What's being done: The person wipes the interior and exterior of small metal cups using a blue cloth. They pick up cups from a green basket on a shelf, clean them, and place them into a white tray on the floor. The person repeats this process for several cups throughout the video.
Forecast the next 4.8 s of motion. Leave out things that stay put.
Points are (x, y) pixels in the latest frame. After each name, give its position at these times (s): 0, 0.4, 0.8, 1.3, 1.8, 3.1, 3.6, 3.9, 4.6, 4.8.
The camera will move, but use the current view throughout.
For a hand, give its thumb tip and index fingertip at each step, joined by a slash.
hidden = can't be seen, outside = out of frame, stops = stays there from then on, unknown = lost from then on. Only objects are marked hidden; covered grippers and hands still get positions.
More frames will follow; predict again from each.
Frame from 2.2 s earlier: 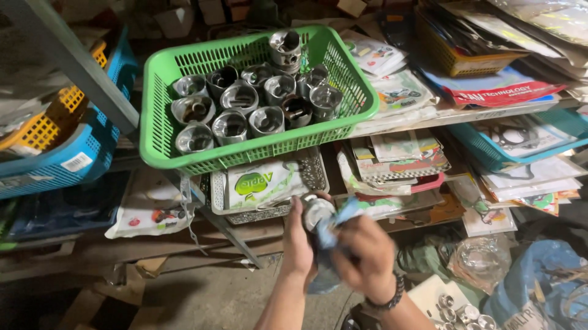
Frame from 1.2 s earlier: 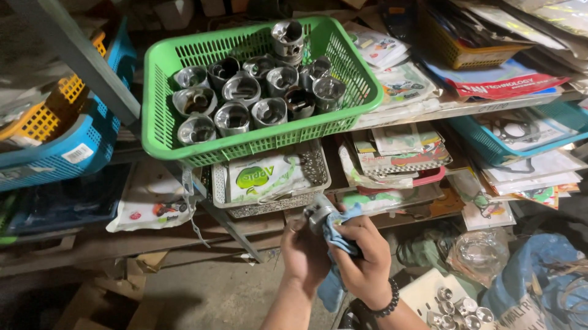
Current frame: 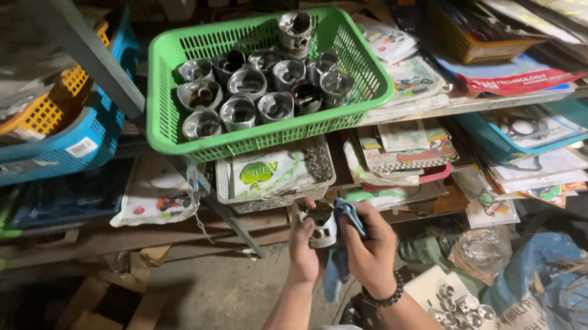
small metal cup (piston): (321, 227) (320, 223) (321, 219) (320, 215) (325, 214) (325, 218) (329, 226) (327, 229) (327, 231) (323, 233)
blue cloth: (341, 246) (334, 246) (334, 240) (343, 245) (339, 247) (337, 244) (348, 258) (349, 248) (341, 241) (331, 227)
left hand: (316, 224)/(318, 209) (314, 219)/(315, 204) (314, 215)/(318, 186) (336, 229)/(307, 193) (325, 230)/(321, 186) (325, 224)/(334, 202) (331, 242)/(328, 207) (320, 236)/(329, 209) (307, 223)/(330, 207) (312, 223)/(330, 202)
right hand: (346, 227)/(342, 208) (343, 233)/(339, 228) (334, 234)/(333, 227) (351, 229)/(351, 218) (353, 233)/(353, 226) (344, 239)/(348, 233) (354, 226)/(353, 213) (351, 228)/(347, 211) (351, 228)/(350, 207) (335, 236)/(323, 224)

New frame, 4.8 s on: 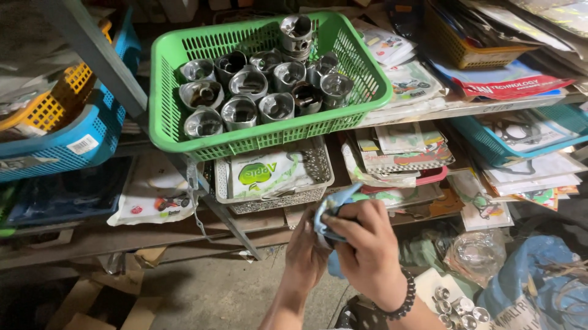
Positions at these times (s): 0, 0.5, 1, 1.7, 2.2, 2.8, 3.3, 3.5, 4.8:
small metal cup (piston): (324, 231) (327, 232) (323, 229) (325, 235) (325, 229) (313, 228) stops
blue cloth: (334, 225) (335, 240) (353, 244) (332, 260) (350, 237) (326, 244) (325, 251) (327, 248) (316, 267)
left hand: (314, 221)/(332, 201) (312, 219)/(338, 210) (300, 215)/(326, 204) (305, 215)/(332, 220) (299, 211)/(327, 211) (286, 218)/(310, 213) (285, 225)/(306, 215) (290, 223)/(310, 213) (289, 218)/(304, 215)
right hand: (337, 234)/(325, 221) (339, 231)/(332, 219) (365, 217)/(363, 204) (341, 235)/(323, 217) (362, 218)/(361, 202) (331, 258)/(315, 238) (326, 264)/(316, 241) (332, 254)/(319, 233) (315, 268)/(302, 245)

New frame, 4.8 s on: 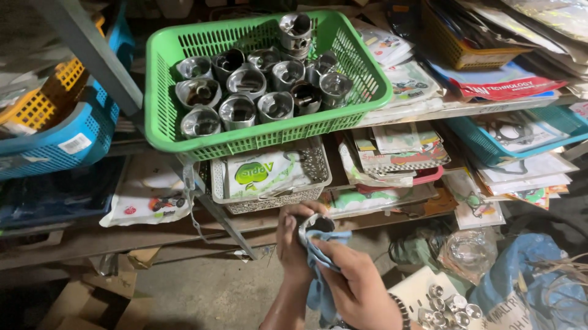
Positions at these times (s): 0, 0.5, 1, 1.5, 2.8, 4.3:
small metal cup (piston): (316, 231) (321, 227) (323, 228) (316, 222) (312, 208) (317, 214)
blue cloth: (322, 269) (328, 265) (326, 253) (332, 264) (329, 226) (340, 222)
left hand: (293, 219)/(308, 216) (299, 217)/(316, 215) (300, 217)/(322, 216) (303, 215)/(312, 214) (309, 220)/(320, 202) (289, 212)/(318, 190)
right hand: (321, 270)/(308, 247) (331, 253)/(316, 232) (335, 263)/(317, 232) (347, 263)/(328, 231) (323, 232)/(321, 218) (341, 217)/(343, 213)

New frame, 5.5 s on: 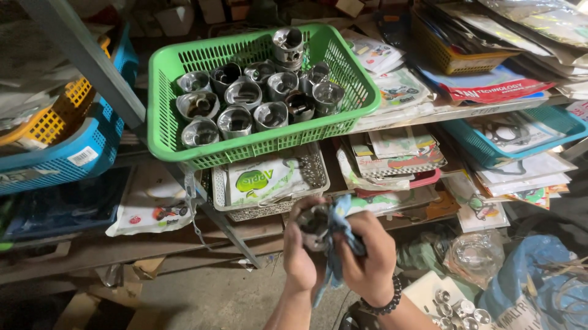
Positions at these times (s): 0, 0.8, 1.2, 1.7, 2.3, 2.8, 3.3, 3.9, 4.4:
small metal cup (piston): (315, 226) (313, 218) (317, 228) (317, 226) (329, 226) (320, 225) (322, 226) (322, 251) (320, 250)
blue cloth: (336, 240) (327, 250) (335, 238) (329, 239) (345, 255) (343, 252) (341, 249) (328, 266) (328, 265)
left hand: (302, 228)/(326, 204) (297, 218)/(309, 192) (306, 218)/(326, 212) (305, 216)/(325, 216) (327, 240)/(318, 208) (304, 225)/(321, 208) (303, 229)/(320, 209) (310, 237)/(329, 232) (306, 235)/(317, 218)
right hand: (340, 239)/(340, 227) (321, 252)/(328, 253) (342, 235)/(344, 232) (317, 252)/(319, 245) (352, 230)/(351, 225) (340, 240)/(341, 233) (346, 233)/(354, 240) (341, 250)/(331, 232) (339, 244)/(328, 228)

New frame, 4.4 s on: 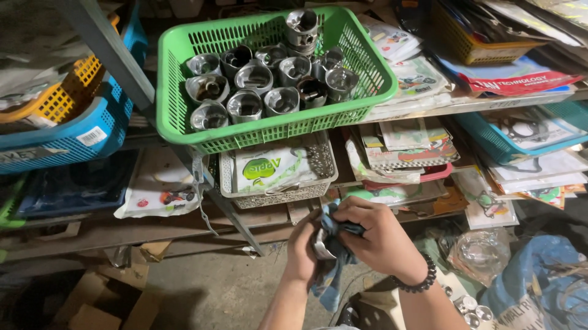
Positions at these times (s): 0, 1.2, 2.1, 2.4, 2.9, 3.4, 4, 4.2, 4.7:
small metal cup (piston): (324, 242) (314, 231) (301, 208) (311, 205) (321, 201) (328, 205) (332, 205) (334, 201) (320, 172)
blue cloth: (333, 258) (327, 252) (319, 236) (328, 234) (339, 223) (333, 253) (357, 220) (358, 213) (340, 213)
left hand: (311, 227)/(323, 210) (302, 215)/(314, 216) (284, 204)/(296, 194) (289, 205)/(295, 182) (332, 218)/(321, 194) (332, 229)/(314, 183) (333, 225)/(334, 195) (337, 223)/(331, 192) (318, 189)/(309, 151)
right hand: (345, 238)/(334, 221) (331, 248)/(320, 227) (322, 239)/(310, 217) (333, 222)/(325, 205) (340, 223)/(334, 213) (357, 207)/(342, 199) (354, 218)/(358, 209) (350, 232)/(354, 209) (338, 190)/(338, 161)

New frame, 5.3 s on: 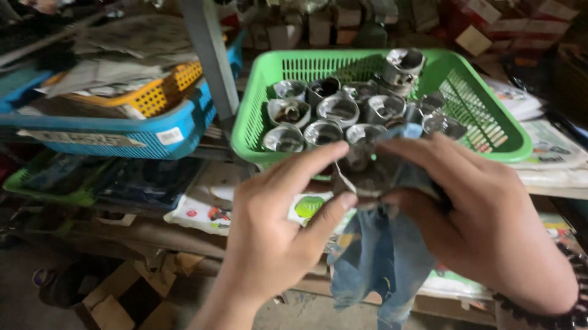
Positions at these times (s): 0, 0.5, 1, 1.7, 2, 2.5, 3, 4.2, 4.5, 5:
small metal cup (piston): (367, 174) (309, 81) (303, 69) (300, 72) (301, 73) (304, 91) (304, 91) hidden hidden hidden
blue cloth: (386, 243) (357, 191) (347, 194) (347, 194) (349, 196) (349, 200) (481, 218) outside outside outside
left hand: (350, 196)/(345, 145) (289, 102)/(292, 57) (279, 88)/(281, 82) (275, 78)/(277, 77) (274, 75)/(276, 74) (276, 87)/(274, 85) (439, 206)/(450, 178) outside outside outside
right hand: (397, 197)/(383, 142) (345, 87)/(333, 70) (313, 77)/(313, 66) (314, 83)/(320, 79) (318, 85)/(320, 80) (323, 98)/(310, 84) (494, 192)/(480, 166) outside outside outside

